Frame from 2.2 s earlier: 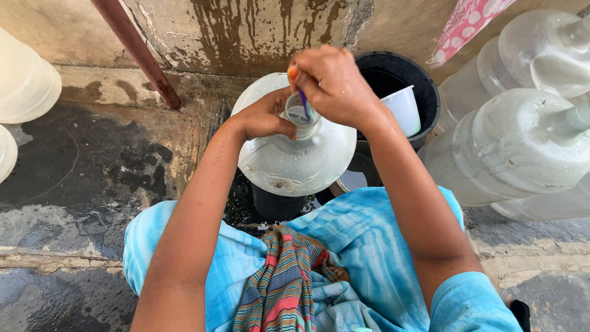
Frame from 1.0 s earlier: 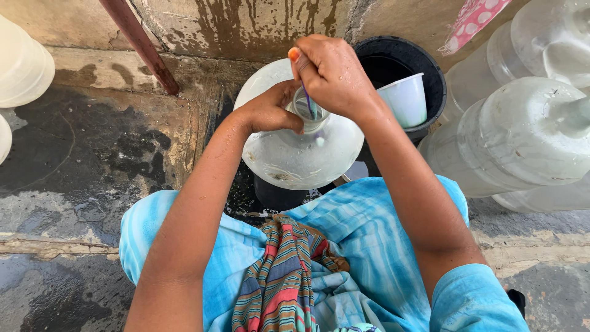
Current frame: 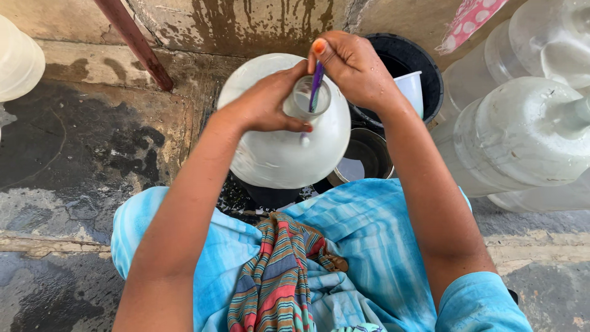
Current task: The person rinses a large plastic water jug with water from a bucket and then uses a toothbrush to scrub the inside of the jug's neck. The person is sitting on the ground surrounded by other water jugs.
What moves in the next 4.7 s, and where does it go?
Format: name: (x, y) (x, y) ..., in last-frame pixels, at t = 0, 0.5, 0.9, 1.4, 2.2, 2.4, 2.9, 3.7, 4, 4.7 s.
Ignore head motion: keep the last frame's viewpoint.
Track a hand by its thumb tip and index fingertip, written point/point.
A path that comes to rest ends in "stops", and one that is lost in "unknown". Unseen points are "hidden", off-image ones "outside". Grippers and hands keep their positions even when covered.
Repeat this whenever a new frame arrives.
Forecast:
purple toothbrush: (315, 89) (306, 78) (296, 80) (297, 77) (294, 91) (287, 102) (297, 83) (297, 95) (290, 100) (299, 83)
left hand: (307, 130)/(313, 65) (289, 127)/(303, 75) (281, 122)/(302, 66) (278, 121)/(297, 76) (281, 127)/(298, 89) (282, 132)/(293, 104) (280, 126)/(312, 79) (318, 123)/(308, 84) (297, 129)/(297, 93) (286, 125)/(303, 71)
right hand: (313, 45)/(314, 67) (311, 27)/(307, 42) (305, 40)/(306, 47) (304, 42)/(297, 44) (288, 75)/(287, 73) (285, 93)/(281, 88) (306, 36)/(300, 61) (292, 86)/(291, 81) (287, 96)/(287, 89) (314, 46)/(304, 62)

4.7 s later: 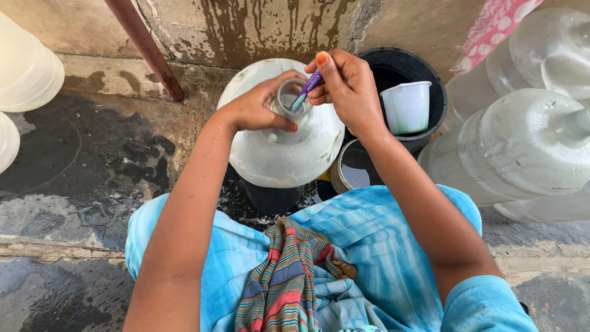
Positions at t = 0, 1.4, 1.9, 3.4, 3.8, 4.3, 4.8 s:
purple toothbrush: (305, 92) (308, 83) (314, 84) (323, 79) (297, 101) (299, 101) (315, 85)
right hand: (320, 58)/(310, 72) (326, 55)/(324, 64) (330, 61)/(328, 72) (336, 42)/(329, 52) (298, 71)/(295, 78) (301, 72)/(300, 81) (329, 54)/(323, 62)

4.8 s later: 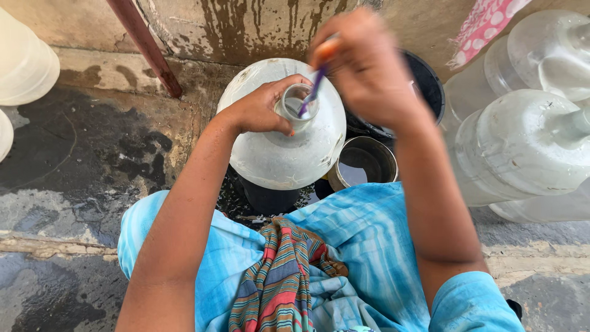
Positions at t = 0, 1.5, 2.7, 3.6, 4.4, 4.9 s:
purple toothbrush: (316, 85) (302, 105) (331, 83) (306, 94) (334, 78) (331, 78)
left hand: (288, 135)/(311, 91) (289, 142)/(298, 106) (281, 132)/(304, 92) (284, 136)/(307, 90) (287, 135)/(307, 95) (288, 137)/(308, 96)
right hand: (331, 54)/(325, 61) (300, 89)/(300, 90) (344, 49)/(339, 63) (309, 64)/(308, 75) (363, 32)/(352, 50) (348, 38)/(347, 53)

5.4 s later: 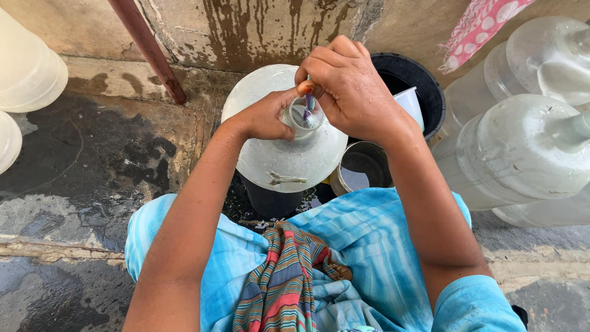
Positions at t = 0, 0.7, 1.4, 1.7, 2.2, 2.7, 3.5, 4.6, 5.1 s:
purple toothbrush: (309, 101) (319, 104) (318, 112) (310, 96) (322, 109) (320, 106) (317, 101) (316, 103) (315, 106)
left hand: (291, 137)/(312, 100) (294, 139)/(318, 105) (300, 140)/(318, 111) (295, 130)/(319, 95) (295, 140)/(327, 98) (328, 129)/(326, 80) (301, 138)/(313, 94) (302, 142)/(316, 95) (297, 144)/(315, 96)
right hand: (313, 94)/(310, 89) (322, 84)/(319, 88) (311, 80)/(315, 96) (332, 65)/(320, 79) (333, 75)/(326, 95) (318, 108)/(317, 107) (341, 69)/(326, 84) (325, 65)/(320, 83) (327, 73)/(319, 92)

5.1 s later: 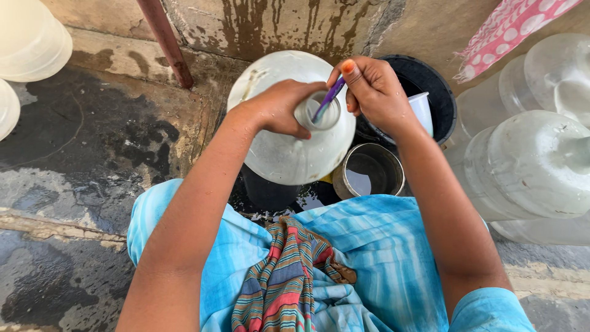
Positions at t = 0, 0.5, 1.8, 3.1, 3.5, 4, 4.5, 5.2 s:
large translucent plastic water jug: (291, 118) (295, 116) (304, 121) (294, 112) (291, 112) (294, 113) (298, 116) (294, 113)
left hand: (305, 138)/(327, 90) (318, 137)/(322, 110) (312, 147)/(329, 110) (317, 129)/(326, 89) (313, 126)/(320, 85) (313, 125)/(322, 82) (314, 129)/(326, 83) (312, 129)/(327, 85)
right hand: (343, 67)/(332, 86) (314, 112)/(311, 109) (317, 118)/(309, 117) (342, 62)/(335, 75) (337, 60)/(333, 75) (330, 82)/(334, 79) (339, 66)/(341, 76) (336, 65)/(337, 73)

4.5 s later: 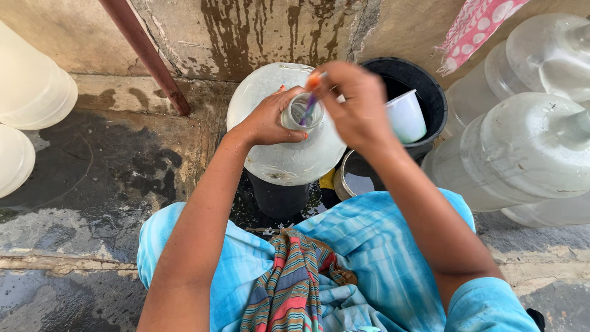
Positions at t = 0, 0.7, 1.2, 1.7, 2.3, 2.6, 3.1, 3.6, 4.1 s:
purple toothbrush: (310, 106) (309, 104) (311, 108) (311, 118) (315, 119) (308, 125) (309, 122) (316, 114) (320, 113)
left hand: (304, 138)/(311, 93) (302, 138)/(312, 95) (303, 139)/(313, 95) (303, 144)/(316, 99) (298, 148)/(313, 115) (301, 150)/(320, 111) (303, 148)/(321, 111) (303, 145)/(319, 111) (304, 143)/(320, 109)
right hand: (314, 79)/(318, 87) (311, 77)/(314, 85) (311, 80)/(315, 90) (308, 95)/(313, 101) (316, 104)/(323, 105) (301, 108)/(307, 107) (309, 99)/(314, 102) (328, 80)/(333, 94) (335, 77)/(336, 89)

